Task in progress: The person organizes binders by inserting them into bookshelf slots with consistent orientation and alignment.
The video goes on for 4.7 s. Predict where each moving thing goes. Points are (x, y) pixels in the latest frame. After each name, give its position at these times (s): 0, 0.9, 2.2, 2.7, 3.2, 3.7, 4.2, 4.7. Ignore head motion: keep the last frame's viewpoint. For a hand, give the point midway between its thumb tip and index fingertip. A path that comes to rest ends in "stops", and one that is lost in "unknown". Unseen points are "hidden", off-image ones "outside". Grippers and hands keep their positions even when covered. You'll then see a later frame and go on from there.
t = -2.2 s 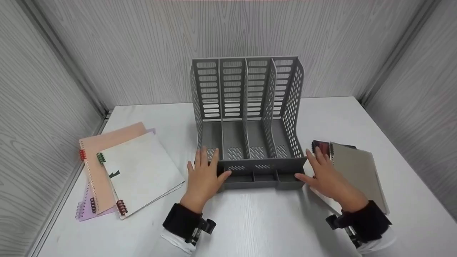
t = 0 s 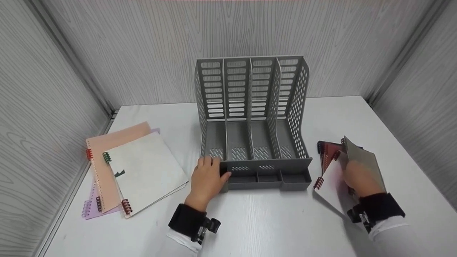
gray spiral notebook: (364, 164) (373, 145) (368, 145) (364, 141) (355, 141) (349, 139) (345, 136) (339, 131)
right hand: (347, 166) (367, 150) (372, 144) (369, 142) (361, 143) (356, 141) (352, 137) (345, 132)

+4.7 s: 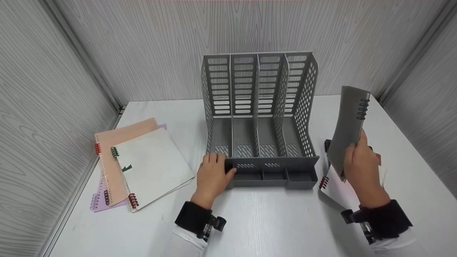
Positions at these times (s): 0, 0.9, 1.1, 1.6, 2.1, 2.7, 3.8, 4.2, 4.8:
gray spiral notebook: (348, 129) (339, 123) (338, 122) (335, 118) (332, 114) (323, 111) (315, 107) (313, 109) (312, 111)
right hand: (354, 131) (346, 126) (345, 125) (342, 121) (337, 119) (329, 117) (319, 113) (318, 114) (314, 115)

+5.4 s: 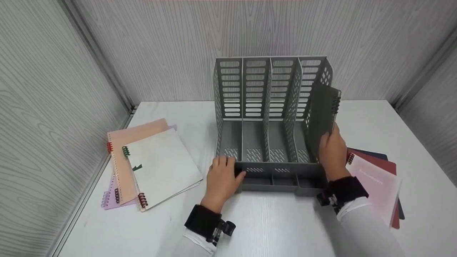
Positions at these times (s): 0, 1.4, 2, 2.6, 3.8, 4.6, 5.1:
gray spiral notebook: (323, 121) (317, 123) (315, 128) stops
translucent pink spiral notebook: (374, 184) (374, 184) (374, 184) (375, 189) (377, 190) (377, 197) (376, 184)
right hand: (325, 124) (320, 134) (334, 147) (340, 167) (342, 186) (346, 190) (358, 177)

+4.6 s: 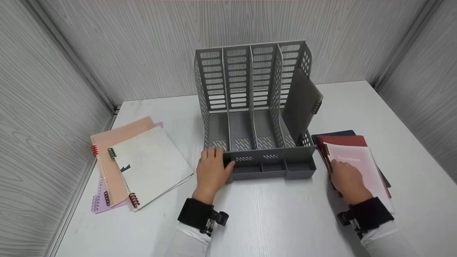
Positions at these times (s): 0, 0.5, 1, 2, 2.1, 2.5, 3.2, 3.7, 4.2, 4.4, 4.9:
translucent pink spiral notebook: (359, 171) (358, 158) (372, 142) (369, 140) (369, 139) (366, 136) (356, 125) (336, 112) (314, 104) (305, 102) (296, 103)
right hand: (332, 167) (341, 154) (370, 142) (386, 135) (386, 134) (384, 133) (376, 127) (351, 113) (324, 103) (315, 100) (304, 99)

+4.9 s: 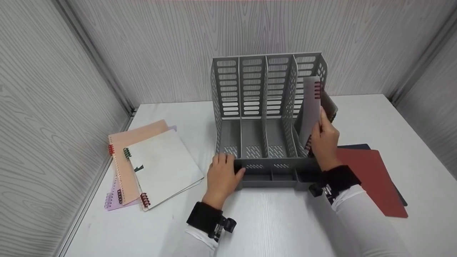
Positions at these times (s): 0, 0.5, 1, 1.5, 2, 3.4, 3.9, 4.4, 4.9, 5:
right hand: (317, 110) (312, 109) (309, 112) (310, 129) (305, 131) (316, 134) (326, 145) (338, 173) (344, 178) (342, 182)

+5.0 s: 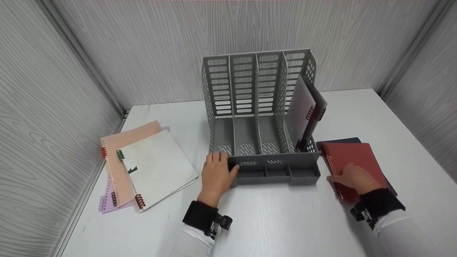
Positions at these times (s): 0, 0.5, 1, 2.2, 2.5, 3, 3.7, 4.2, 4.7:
dark red spiral notebook: (356, 168) (355, 167) (362, 162) (365, 159) (368, 163) (372, 171) (362, 182) (350, 182) (332, 183)
right hand: (335, 175) (336, 174) (348, 167) (369, 158) (373, 162) (377, 171) (370, 185) (359, 185) (342, 188)

